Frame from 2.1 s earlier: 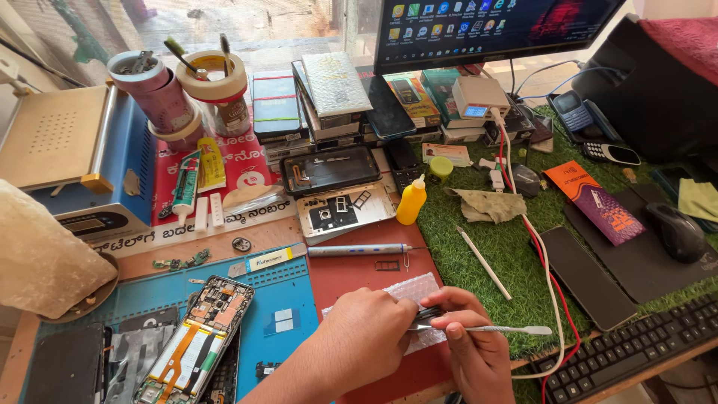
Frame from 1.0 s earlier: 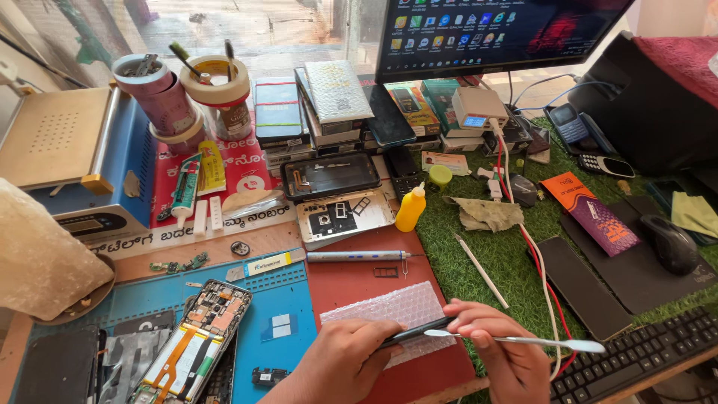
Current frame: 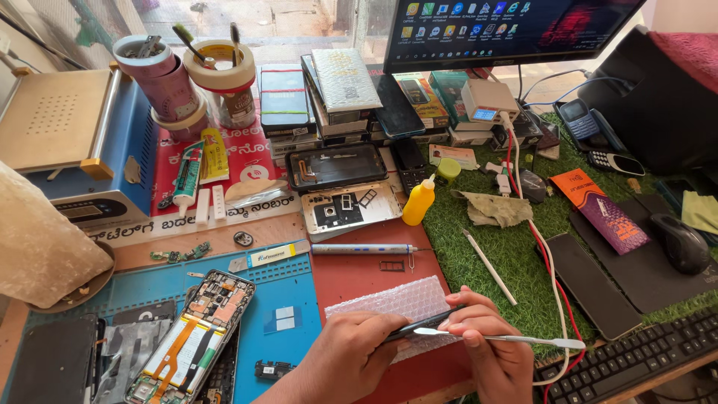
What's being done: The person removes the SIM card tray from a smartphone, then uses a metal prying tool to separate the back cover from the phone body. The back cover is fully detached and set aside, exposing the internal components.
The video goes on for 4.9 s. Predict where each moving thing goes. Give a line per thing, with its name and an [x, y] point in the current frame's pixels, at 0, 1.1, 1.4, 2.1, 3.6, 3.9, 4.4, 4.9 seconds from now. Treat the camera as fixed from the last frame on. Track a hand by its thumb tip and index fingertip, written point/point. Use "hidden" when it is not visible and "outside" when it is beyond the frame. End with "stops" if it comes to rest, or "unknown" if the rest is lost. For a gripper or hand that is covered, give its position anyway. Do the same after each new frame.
black smartphone body: [422, 325] [412, 327] [417, 328] [418, 329] [422, 304] [425, 306] [421, 298] [410, 289]
black phone back cover: [422, 328] [412, 329] [417, 330] [418, 331] [422, 307] [425, 309] [421, 301] [410, 292]
metal prying tool: [499, 338] [477, 336] [469, 345] [452, 360] [543, 296] [559, 317] [491, 334] [557, 297]
left hand: [397, 348]/[406, 325] [395, 350]/[403, 326] [391, 350]/[405, 324] [390, 350]/[401, 326] [448, 314]/[441, 289] [451, 314]/[443, 293] [445, 303]/[436, 289] [438, 294]/[428, 282]
right hand: [467, 330]/[454, 331] [450, 333]/[435, 333] [436, 342]/[424, 339] [414, 357]/[404, 348] [544, 286]/[505, 289] [534, 301]/[505, 299] [505, 329]/[484, 317] [504, 283]/[483, 282]

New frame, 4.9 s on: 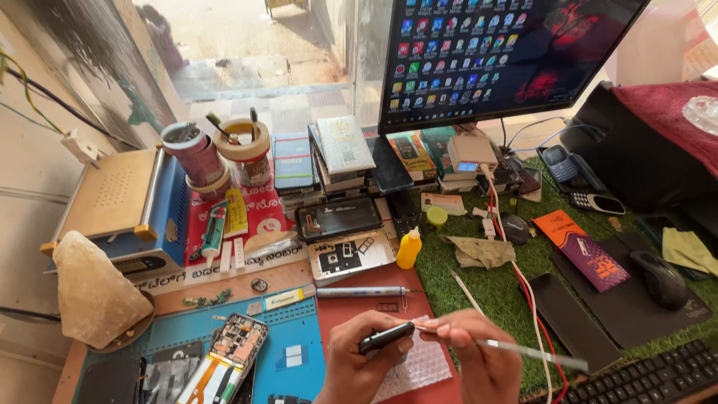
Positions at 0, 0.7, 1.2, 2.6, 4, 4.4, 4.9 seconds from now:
black smartphone body: [386, 338] [385, 353] [370, 345] [384, 353] [390, 364] [389, 357] [385, 353]
black phone back cover: [386, 340] [388, 356] [372, 347] [386, 356] [390, 366] [389, 359] [385, 355]
metal prying tool: [500, 346] [491, 364] hidden [496, 373] [503, 392] hidden hidden
left hand: [409, 342]/[401, 332] [384, 351]/[382, 335] [385, 353]/[377, 339] [398, 359]/[393, 339] [414, 369]/[405, 348] [411, 364]/[406, 345] [407, 359]/[400, 344]
right hand: [458, 334]/[443, 332] [472, 353]/[449, 347] [433, 381]/[426, 369] [480, 359]/[456, 350] [464, 367]/[455, 360] [445, 392]/[439, 373] [423, 392]/[427, 371]

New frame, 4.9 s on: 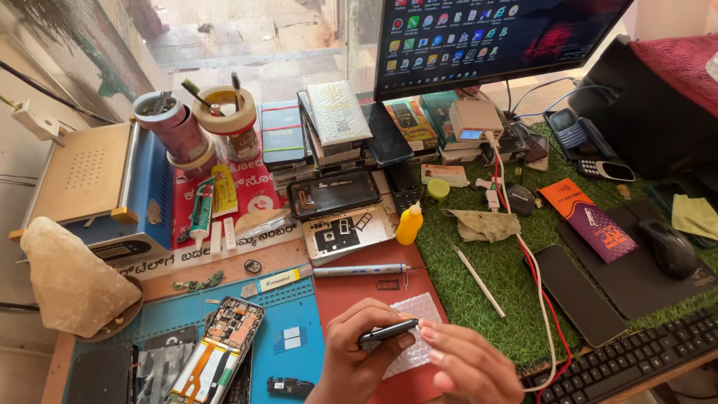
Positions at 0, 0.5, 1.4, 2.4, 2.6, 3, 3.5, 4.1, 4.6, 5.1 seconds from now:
black smartphone body: [388, 333] [387, 334] [388, 338] [372, 326] [367, 335] [371, 335] [378, 321] [376, 324] [376, 342] [386, 347]
black phone back cover: [388, 336] [387, 336] [388, 340] [374, 326] [368, 335] [373, 335] [382, 321] [381, 323] [382, 341] [394, 346]
metal prying tool: hidden hidden [534, 337] [439, 373] [428, 363] [421, 362] [425, 375] [422, 368] [444, 362] [445, 360]
left hand: [412, 338]/[405, 323] [410, 338]/[403, 322] [414, 345]/[404, 327] [376, 323]/[330, 260] [387, 346]/[354, 260] [371, 353]/[356, 265] [408, 361]/[352, 273] [393, 349]/[351, 271] [389, 384]/[364, 283] [396, 394]/[393, 297]
right hand: [431, 375]/[434, 353] [431, 377]/[430, 352] [510, 325]/[471, 324] [404, 379]/[412, 352] [396, 386]/[413, 366] [398, 395]/[410, 368] [416, 364]/[431, 376] [415, 368]/[424, 365] [403, 391]/[431, 359] [421, 363]/[434, 351]

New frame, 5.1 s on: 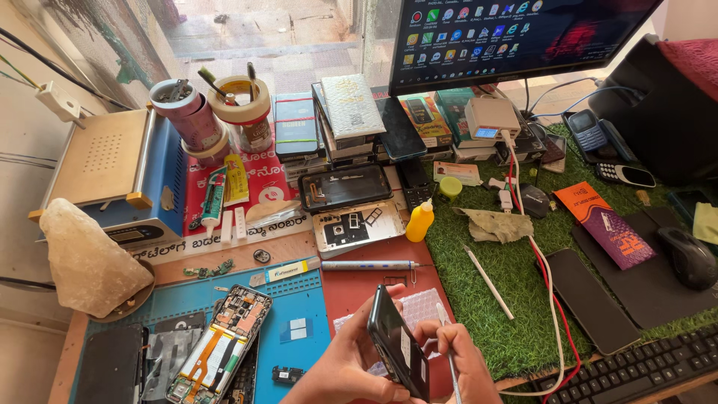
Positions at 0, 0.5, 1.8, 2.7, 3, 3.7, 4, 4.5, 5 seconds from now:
black smartphone body: [393, 342] [393, 341] [367, 305] [367, 303] [366, 304] [369, 307] [367, 307] [362, 302] [362, 293]
black phone back cover: [401, 342] [416, 332] [421, 292] [430, 292] [433, 295] [427, 310] [428, 310] [425, 311] [426, 316]
metal prying tool: [451, 359] [456, 362] [478, 351] [487, 352] [491, 357] [484, 348] [481, 347] [478, 346] [498, 317]
left hand: [402, 390]/[402, 293] [396, 384]/[403, 303] [368, 310]/[372, 281] [372, 313]/[370, 283] [371, 312]/[369, 285] [373, 311]/[372, 283] [370, 307]/[368, 288] [367, 305]/[363, 284] [369, 319]/[366, 284]
right hand: [426, 361]/[441, 349] [414, 386]/[441, 346] [442, 319]/[436, 300] [456, 315]/[444, 298] [461, 313]/[450, 298] [449, 318]/[458, 312] [448, 319]/[461, 311] [449, 320]/[467, 313] [470, 296]/[480, 294]

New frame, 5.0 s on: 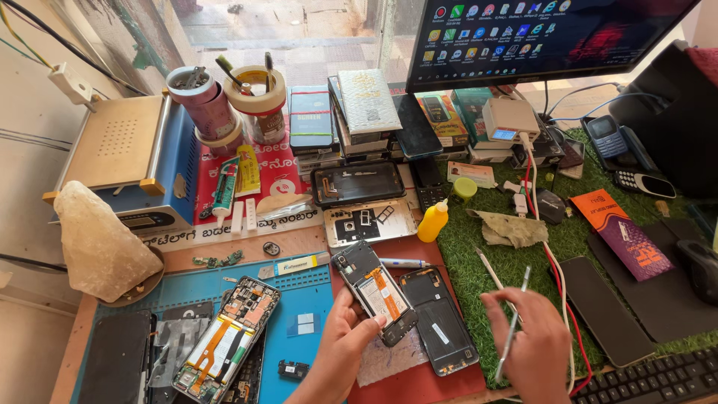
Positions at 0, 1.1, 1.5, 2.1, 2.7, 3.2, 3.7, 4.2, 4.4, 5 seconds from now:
black smartphone body: [375, 293] [383, 308] [376, 312] [381, 314] [391, 311] [399, 305] [424, 294] [436, 289] [437, 297] [413, 322]
black phone back cover: [438, 320] [451, 318] [450, 315] [481, 283] [486, 283] stops
metal prying tool: [513, 324] [491, 342] [496, 329] [507, 309] [517, 316] [433, 347] [481, 311] [492, 312] [492, 321] [459, 333]
left hand: [381, 319]/[378, 284] [373, 323]/[383, 285] [369, 311]/[380, 283] [373, 313]/[383, 285] [383, 321]/[389, 287] [388, 334]/[391, 288] [404, 358]/[379, 332] [433, 373]/[439, 347] [436, 371]/[438, 352] [380, 358]/[381, 350]
right hand: [484, 302]/[495, 301] [453, 350]/[479, 318] [461, 348]/[478, 308] [468, 307]/[507, 290] [483, 311]/[515, 299] [397, 354]/[435, 332] [457, 339]/[471, 296] [462, 336]/[481, 295] [460, 344]/[484, 306] [449, 356]/[452, 320]

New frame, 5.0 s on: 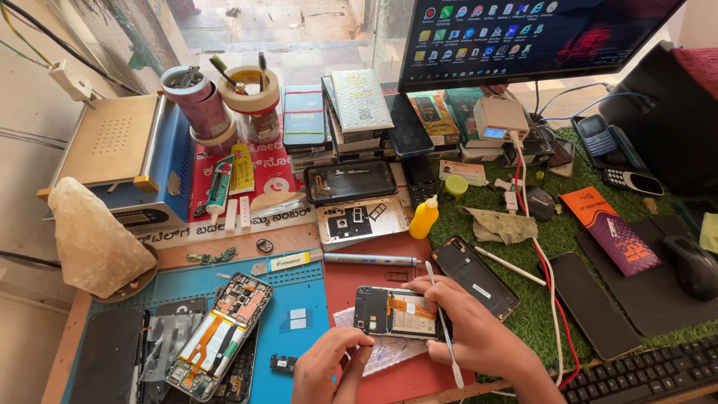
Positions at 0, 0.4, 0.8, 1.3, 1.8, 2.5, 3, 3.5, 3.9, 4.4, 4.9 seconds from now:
black phone back cover: [477, 279] [477, 279] [477, 279] [472, 275] [475, 282] [477, 283] [472, 293] [476, 275] stops
metal prying tool: [444, 324] [437, 325] [430, 336] [502, 298] [520, 310] [517, 313] [514, 332] [500, 332] [430, 368] [435, 368] [499, 331]
left hand: [367, 349]/[367, 341] [366, 349]/[365, 343] [362, 349]/[363, 344] [358, 346]/[357, 343] [360, 348]/[359, 345] [363, 348]/[361, 348] [363, 348]/[359, 348] [375, 356]/[370, 349] [392, 374]/[379, 360] [387, 369]/[375, 353] [382, 364]/[355, 321]
right hand: [435, 346]/[437, 311] [435, 350]/[427, 315] [424, 358]/[420, 327] [472, 304]/[503, 287] [485, 304]/[511, 298] [474, 317]/[517, 300] [473, 328]/[506, 332] [471, 325]/[498, 324] [397, 382]/[422, 394] [403, 372]/[435, 377] [476, 308]/[485, 316]

